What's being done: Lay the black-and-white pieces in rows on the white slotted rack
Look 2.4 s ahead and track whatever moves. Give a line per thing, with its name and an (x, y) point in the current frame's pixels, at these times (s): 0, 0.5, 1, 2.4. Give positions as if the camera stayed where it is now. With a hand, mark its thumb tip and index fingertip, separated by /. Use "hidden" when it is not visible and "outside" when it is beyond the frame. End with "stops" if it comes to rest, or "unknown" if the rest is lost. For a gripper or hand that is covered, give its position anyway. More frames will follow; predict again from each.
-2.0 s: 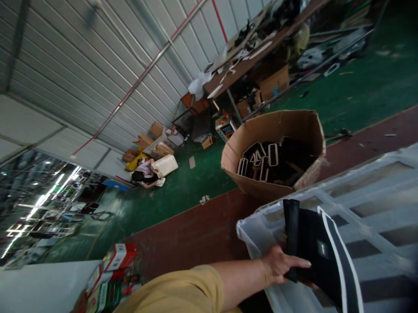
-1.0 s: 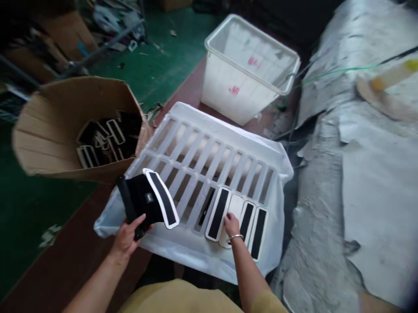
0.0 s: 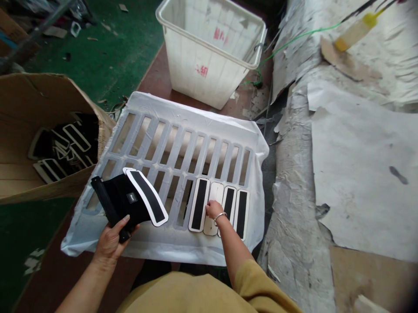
black piece with white-rimmed flap: (132, 199) (140, 200) (140, 200) (141, 204)
left hand: (130, 217)/(125, 208) (139, 215)/(133, 208) (139, 215)/(135, 208) (140, 221)/(135, 213)
right hand: (207, 208)/(206, 209) (205, 195)/(209, 200) stops

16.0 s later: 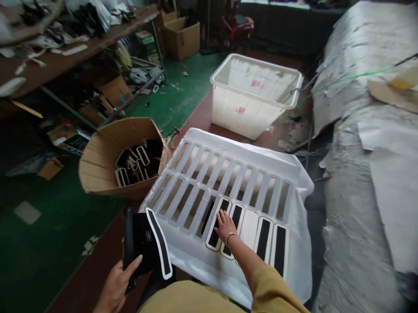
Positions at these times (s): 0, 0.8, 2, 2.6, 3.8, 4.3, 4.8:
black piece with white-rimmed flap: (219, 223) (209, 222) stops
black piece with white-rimmed flap: (146, 243) (166, 235) (213, 209) (211, 213) (206, 215) stops
left hand: (148, 255)/(146, 254) (160, 246)/(167, 237) (196, 217)/(199, 216) (203, 224)/(207, 223) (195, 229)/(196, 226) (195, 232)/(195, 239) (195, 233)/(192, 235)
right hand: (219, 228)/(218, 213) (170, 238)/(179, 221) (210, 207)/(226, 200) (205, 209)/(221, 201) (211, 211)/(220, 204) (212, 212)/(214, 213) (207, 214)/(207, 200)

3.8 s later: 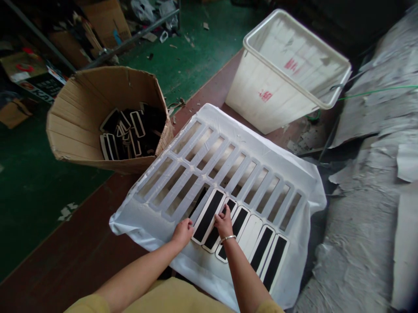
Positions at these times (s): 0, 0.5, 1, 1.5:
left hand: (192, 229)/(193, 226) (191, 232)/(189, 238) (191, 232)/(186, 233) (169, 252)/(168, 256)
right hand: (215, 213)/(224, 204) (214, 212)/(216, 213) (208, 213)/(211, 198) (223, 218)/(222, 207)

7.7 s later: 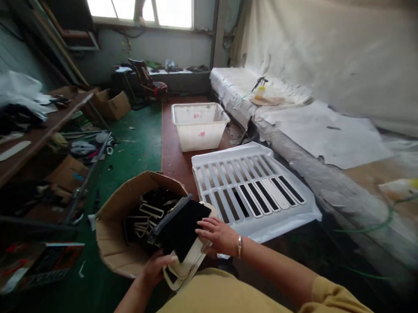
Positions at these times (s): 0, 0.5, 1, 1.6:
bunch of black-and-cream pieces: (183, 237) (242, 209) (253, 204) (257, 214)
right hand: (204, 255)/(195, 231) (247, 203)/(247, 203) (266, 200)/(260, 197) (270, 221)/(256, 209)

